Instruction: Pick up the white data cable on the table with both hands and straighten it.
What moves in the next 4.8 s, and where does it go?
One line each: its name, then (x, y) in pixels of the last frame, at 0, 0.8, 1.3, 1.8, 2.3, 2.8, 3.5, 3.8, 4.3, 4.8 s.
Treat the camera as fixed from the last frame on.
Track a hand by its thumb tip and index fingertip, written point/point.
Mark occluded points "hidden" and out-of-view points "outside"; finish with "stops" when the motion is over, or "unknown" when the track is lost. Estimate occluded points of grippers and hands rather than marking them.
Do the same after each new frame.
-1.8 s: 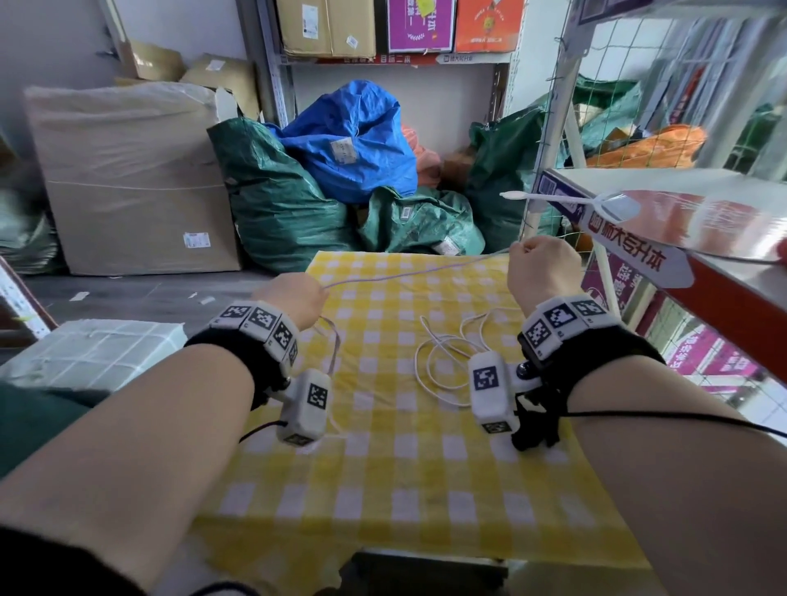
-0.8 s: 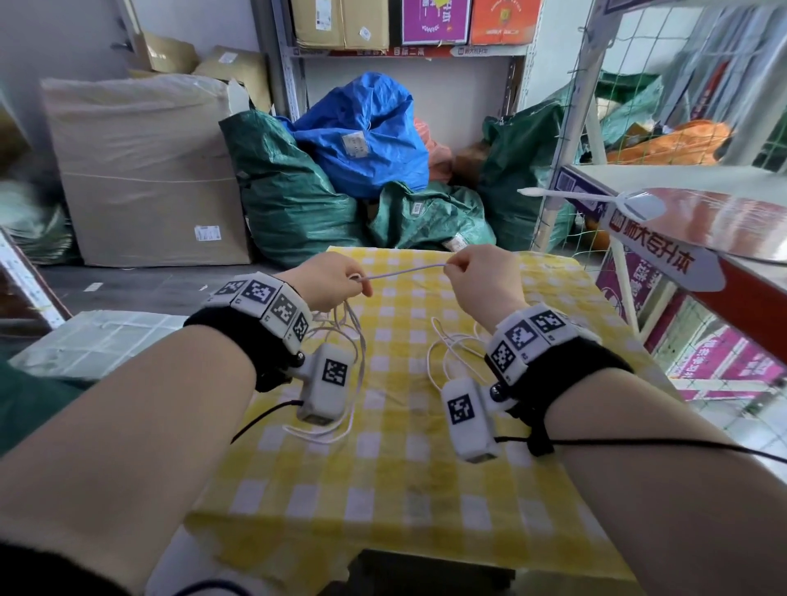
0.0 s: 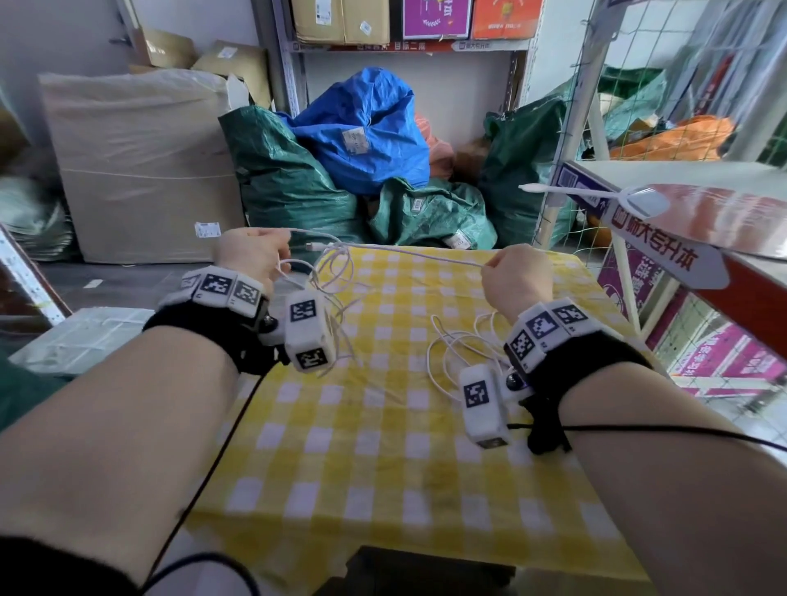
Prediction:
white data cable: (387, 251) (364, 289) (371, 290) (380, 294) (382, 307) (374, 293) (392, 285) (390, 297) (391, 288) (372, 282)
left hand: (288, 235)/(289, 240) (336, 235)/(343, 247) (365, 276)/(361, 276) (367, 280)/(371, 285) (401, 291)/(392, 285) (369, 274)/(372, 253) (307, 270)/(330, 273) (357, 268)/(391, 241) (392, 267)/(395, 273) (374, 232)/(363, 259)
right hand: (495, 269)/(490, 279) (387, 263)/(396, 286) (393, 258)/(392, 277) (413, 293)/(410, 289) (414, 297)/(409, 296) (405, 280)/(425, 288) (433, 249)/(450, 253) (403, 254)/(420, 256) (420, 257)/(431, 259) (416, 242)/(429, 255)

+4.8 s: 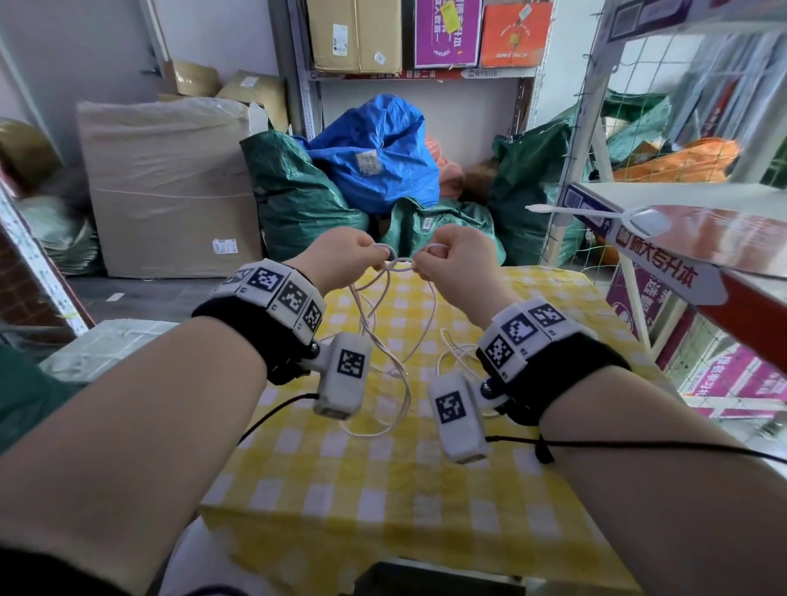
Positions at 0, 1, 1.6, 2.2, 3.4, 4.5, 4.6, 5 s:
white data cable: (387, 295) (390, 294) (407, 302) (401, 324) (373, 330) (413, 301) (411, 306) (433, 278)
left hand: (389, 249)/(379, 274) (356, 314)/(375, 284) (356, 304)/(351, 315) (299, 305)/(318, 296) (378, 306)/(405, 274) (306, 304)/(302, 320) (306, 325)/(300, 337) (282, 315)/(268, 318)
right hand: (429, 258)/(440, 270) (436, 244)/(453, 253) (475, 232)/(495, 243) (495, 302)/(503, 319) (381, 304)/(392, 317) (542, 272)/(530, 283) (540, 270)/(526, 282) (526, 270)/(518, 285)

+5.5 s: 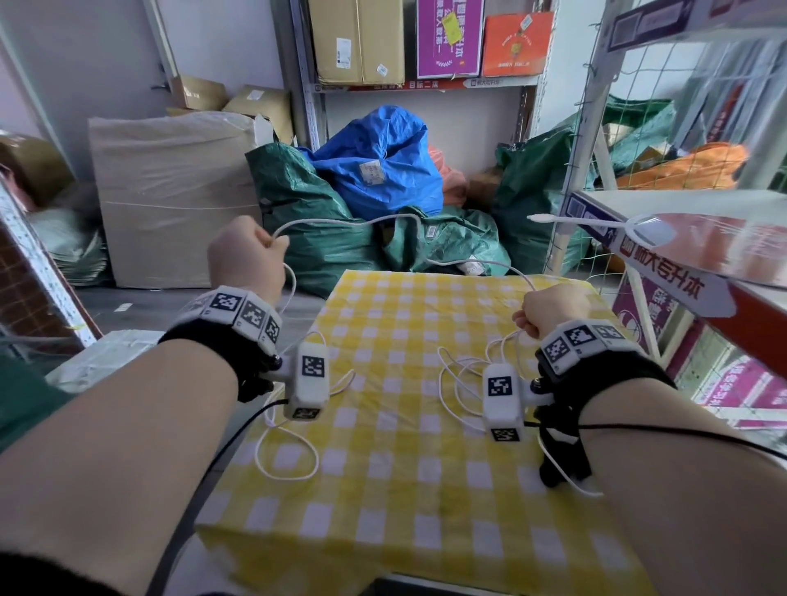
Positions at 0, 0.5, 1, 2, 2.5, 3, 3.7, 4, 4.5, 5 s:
white data cable: (421, 252) (434, 306) (428, 309) (439, 363) (464, 366) (464, 365) (446, 361) (444, 358) (437, 299) (419, 269)
left hand: (279, 233)/(267, 243) (370, 296)/(376, 312) (281, 289)/(284, 296) (361, 355)/(343, 373) (321, 313)/(314, 330) (360, 255)/(357, 245) (419, 257)/(421, 238) (413, 249)/(418, 237) (348, 298)/(345, 318) (355, 280)/(351, 302)
right hand: (532, 302)/(518, 313) (531, 306)/(525, 306) (535, 304)/(529, 306) (531, 308)/(520, 316) (531, 308)/(524, 311) (530, 307)/(526, 309) (380, 292)/(379, 300) (385, 282)/(387, 286) (461, 264)/(457, 257) (478, 264)/(484, 293)

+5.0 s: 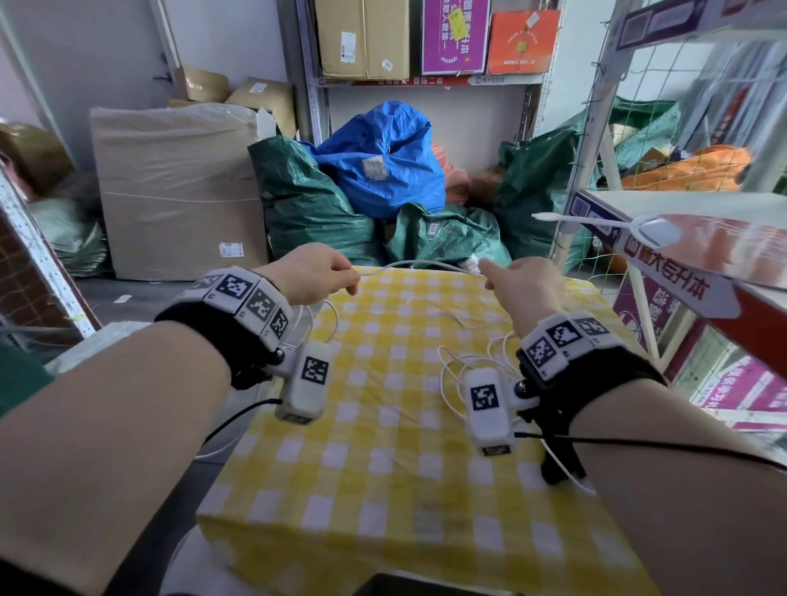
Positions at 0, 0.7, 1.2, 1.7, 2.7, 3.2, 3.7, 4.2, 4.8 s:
white data cable: (424, 264) (455, 350) (439, 357) (441, 353) (448, 354) (460, 366) (445, 358) (445, 352) (462, 361)
left hand: (361, 274)/(355, 297) (327, 266)/(312, 294) (398, 271)/(387, 297) (372, 256)/(379, 275) (375, 254)/(389, 249) (331, 218)/(342, 210) (383, 259)/(400, 256) (359, 259)/(382, 258) (356, 272)/(369, 264)
right hand: (483, 261)/(489, 290) (519, 267)/(511, 279) (402, 278)/(389, 273) (470, 273)/(458, 255) (442, 255)/(442, 281) (537, 304)/(532, 320) (421, 258)/(432, 287) (433, 280)/(445, 239) (527, 308)/(521, 321)

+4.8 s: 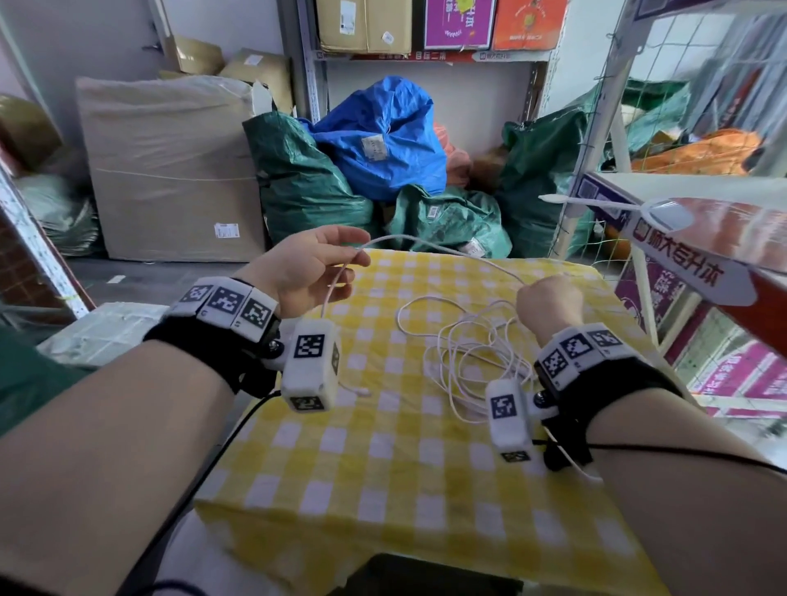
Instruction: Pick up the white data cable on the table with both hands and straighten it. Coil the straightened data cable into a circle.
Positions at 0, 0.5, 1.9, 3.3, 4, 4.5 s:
white data cable: (465, 347) (448, 351) (440, 340) (465, 357) (456, 359) (459, 357)
left hand: (357, 253)/(371, 244) (399, 296)/(418, 282) (391, 274)/(409, 272) (432, 306)/(439, 316) (419, 299)/(421, 316) (410, 298)/(410, 311)
right hand: (532, 293)/(526, 306) (453, 266)/(445, 286) (410, 305)/(403, 308) (473, 300)/(463, 302) (462, 308)/(449, 313) (470, 306)/(458, 322)

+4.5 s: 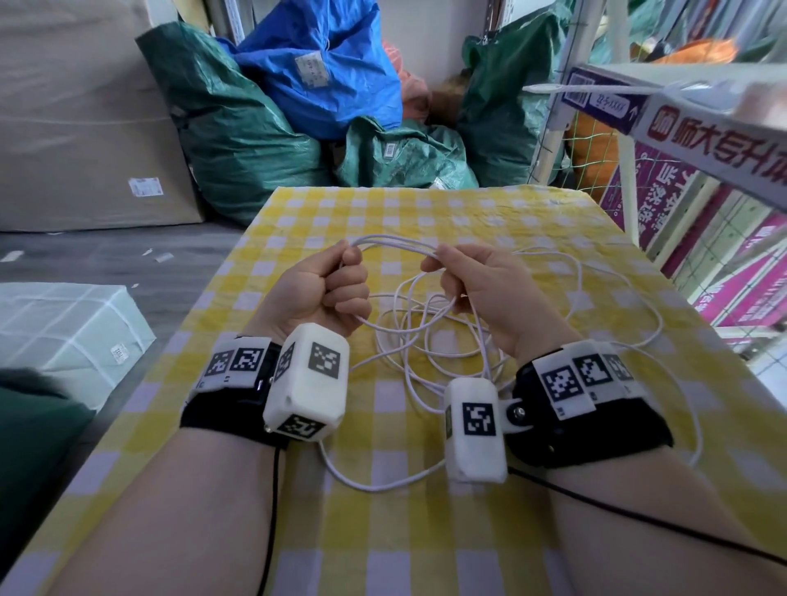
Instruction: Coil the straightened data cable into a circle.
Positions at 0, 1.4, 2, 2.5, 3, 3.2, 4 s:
white data cable: (428, 320) (426, 341) (425, 338) (432, 306) (409, 312) stops
left hand: (351, 240)/(350, 258) (329, 221)/(354, 210) (366, 260)/(388, 272) (340, 230)/(375, 226) (362, 239)/(385, 250) (368, 239)/(393, 253) (346, 242)/(355, 254)
right hand: (439, 245)/(424, 270) (408, 309)/(389, 284) (417, 311)/(428, 289) (454, 234)/(451, 223) (416, 298)/(400, 274) (424, 299)/(399, 274) (436, 304)/(410, 269)

